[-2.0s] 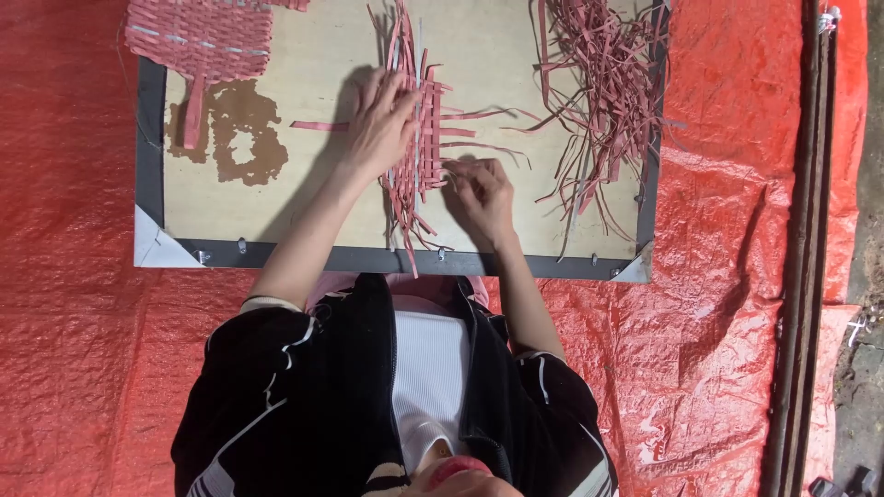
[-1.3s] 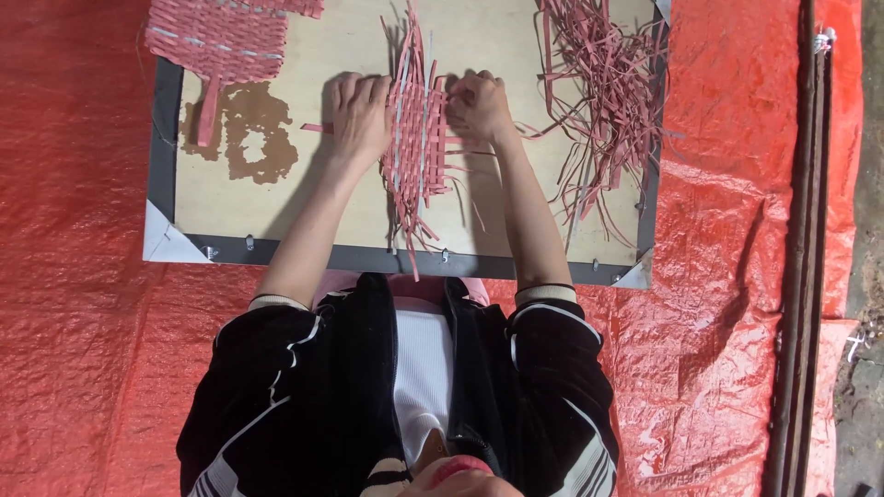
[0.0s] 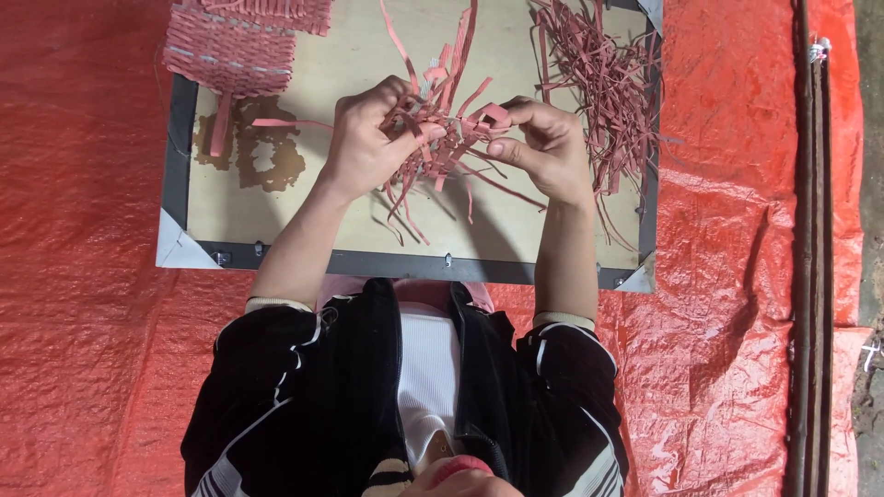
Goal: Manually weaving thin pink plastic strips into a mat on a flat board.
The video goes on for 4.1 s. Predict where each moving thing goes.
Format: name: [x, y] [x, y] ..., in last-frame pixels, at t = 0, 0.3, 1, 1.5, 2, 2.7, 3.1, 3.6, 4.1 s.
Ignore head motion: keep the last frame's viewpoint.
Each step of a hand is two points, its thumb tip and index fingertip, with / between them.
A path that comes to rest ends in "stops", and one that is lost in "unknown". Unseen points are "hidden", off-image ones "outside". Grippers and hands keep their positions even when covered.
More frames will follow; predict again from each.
partly woven pink mat with loose strip ends: [430, 142] [429, 138] [425, 141] [415, 134] [416, 137] [408, 136] [412, 139] [414, 151] [414, 152]
left hand: [438, 129]/[417, 119] [434, 121]/[424, 111] [424, 115]/[413, 96] [400, 99]/[402, 89] [401, 103]/[406, 99] [389, 102]/[389, 104] [392, 107]/[398, 103] [409, 119]/[409, 108] [405, 121]/[408, 109]
right hand: [488, 153]/[493, 131] [484, 141]/[488, 129] [487, 126]/[486, 103] [479, 103]/[479, 69] [456, 109]/[455, 109] [439, 138]/[438, 99] [459, 127]/[444, 112] [442, 132]/[445, 132] [454, 133]/[448, 133]

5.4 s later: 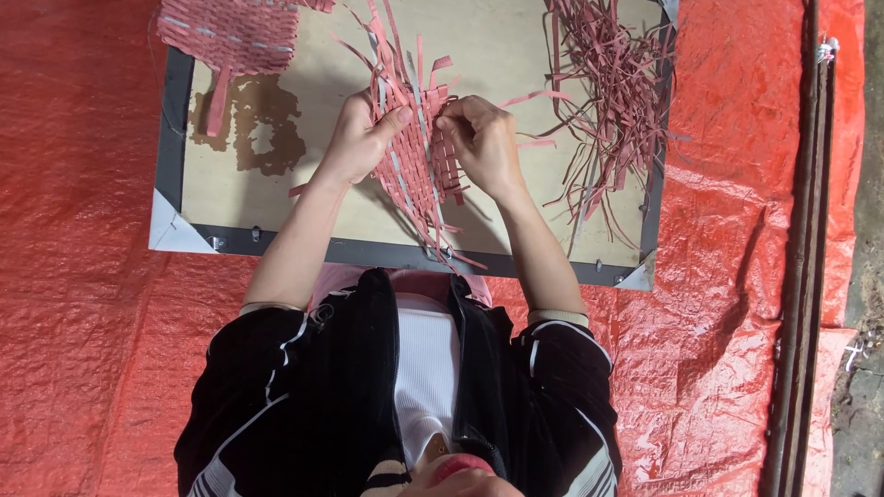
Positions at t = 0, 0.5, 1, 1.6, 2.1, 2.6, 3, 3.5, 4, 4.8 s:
partly woven pink mat with loose strip ends: [413, 149] [409, 147] [410, 148] [395, 151] stops
left hand: [409, 112]/[406, 112] [408, 111]/[408, 106] [405, 106]/[397, 102] [400, 118]/[394, 104] [389, 126]/[382, 113] [401, 126]/[393, 114] stops
right hand: [447, 126]/[446, 121] [444, 125]/[443, 122] [445, 122]/[442, 119] [425, 125]/[421, 131] [420, 125]/[416, 131] [418, 125]/[417, 133] [420, 121]/[418, 128] [416, 124]/[415, 130] [411, 126]/[409, 132] [421, 121]/[417, 127]

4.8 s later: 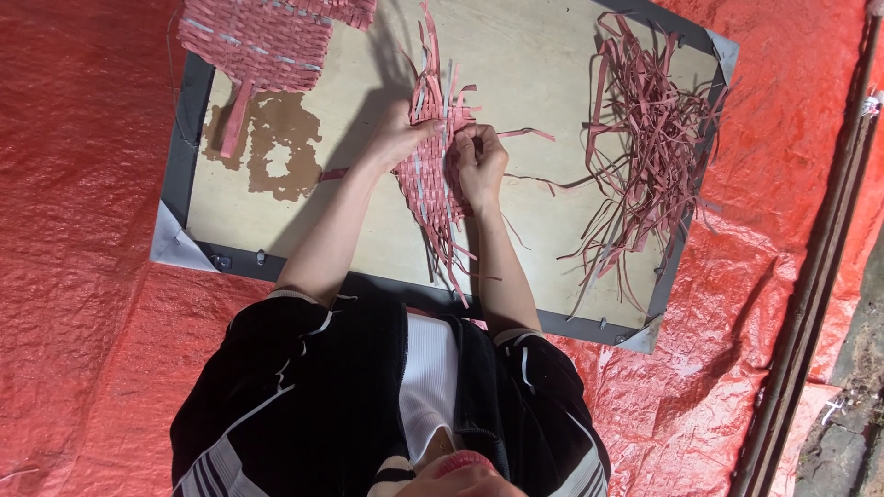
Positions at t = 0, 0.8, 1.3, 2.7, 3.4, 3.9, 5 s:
left hand: [441, 128]/[434, 120] [438, 127]/[433, 121] [436, 128]/[430, 116] [435, 132]/[428, 137] [428, 124]/[414, 132] [433, 126]/[416, 132] [437, 129]/[422, 140]

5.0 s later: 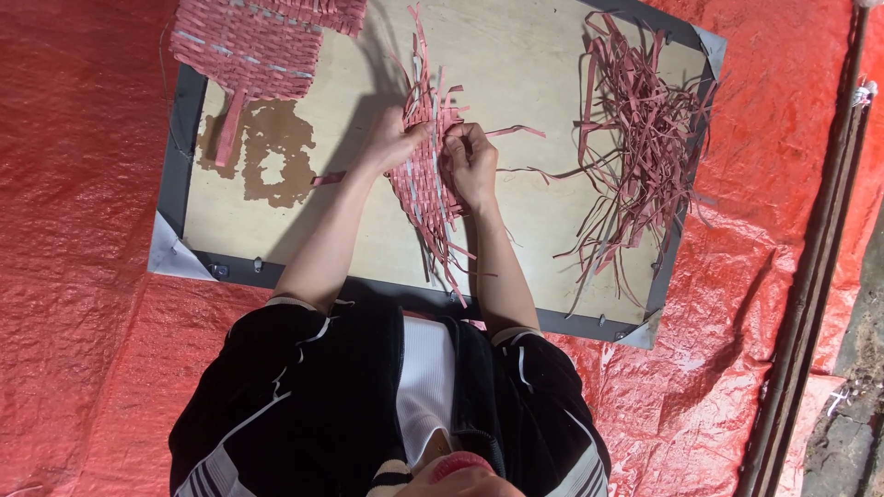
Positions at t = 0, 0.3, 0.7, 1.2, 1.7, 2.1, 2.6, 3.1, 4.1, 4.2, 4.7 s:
left hand: [430, 131]/[415, 142] [430, 124]/[415, 139] [426, 124]/[412, 138] [444, 137]/[419, 139] [440, 134]/[431, 125] [443, 136]/[432, 128] [442, 129]/[421, 125] [419, 140]/[404, 135] [422, 141]/[406, 144] [414, 141]/[402, 146] [424, 149]/[411, 149]
right hand: [451, 135]/[447, 139] [451, 136]/[447, 140] [444, 136]/[440, 143] [439, 138]/[439, 141] [453, 142]/[452, 135] [448, 142]/[448, 141] [446, 143]/[448, 142] [445, 147]/[447, 145] stops

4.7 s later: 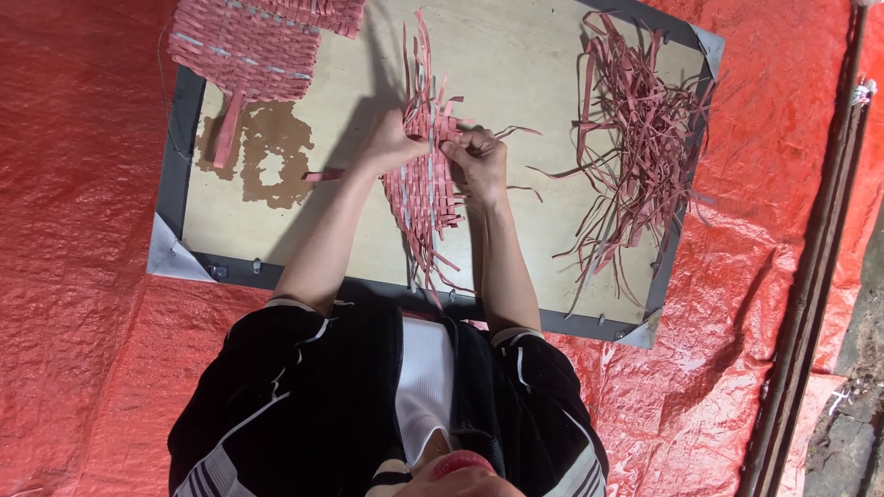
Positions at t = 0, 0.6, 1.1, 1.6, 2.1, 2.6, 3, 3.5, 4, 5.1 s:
partly woven pink mat with loose strip ends: [421, 170] [419, 169] [419, 169] [421, 169] [420, 169] [422, 168] [421, 169] [420, 170] [421, 166] [406, 123]
left hand: [425, 150]/[412, 150] [418, 142]/[406, 144] [412, 144]/[404, 133] [433, 135]/[424, 129] [420, 145]/[415, 138] [430, 135]/[414, 131] [425, 140]/[415, 138] [427, 141]/[419, 138] [428, 138]/[418, 123] [399, 91]/[362, 79]
right hand: [439, 149]/[446, 149] [433, 146]/[446, 148] [435, 150]/[448, 150] [450, 137]/[451, 157] [444, 141]/[447, 148] [444, 145]/[442, 140] [441, 144]/[440, 145] [440, 145]/[445, 139] [447, 135]/[463, 126] [509, 145]/[505, 142]

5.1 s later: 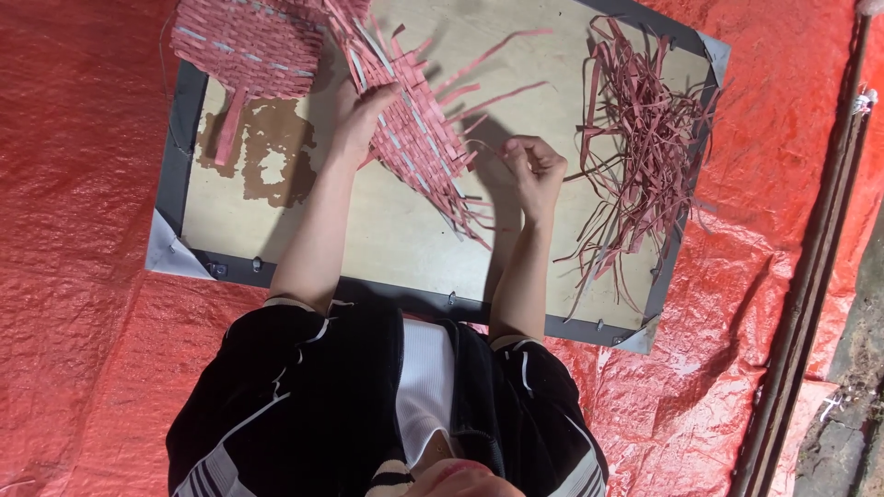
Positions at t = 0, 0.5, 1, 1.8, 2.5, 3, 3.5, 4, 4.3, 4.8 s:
partly woven pink mat with loose strip ends: [407, 121] [407, 110] [414, 117] [475, 72] [449, 74] stops
left hand: [401, 90]/[363, 77] [377, 83]/[365, 73] [402, 91]/[387, 85] [443, 122]/[448, 114] [450, 130]/[441, 116] [447, 125]/[439, 121] [445, 111]/[426, 125] [447, 114]/[428, 131] [445, 119]/[431, 134] [441, 119]/[433, 134]
right hand: [512, 145]/[508, 142] [495, 156]/[495, 141] [476, 155]/[474, 159] [510, 135]/[507, 140] [513, 141]/[495, 133] [492, 145]/[490, 131] [492, 143]/[488, 129] stops

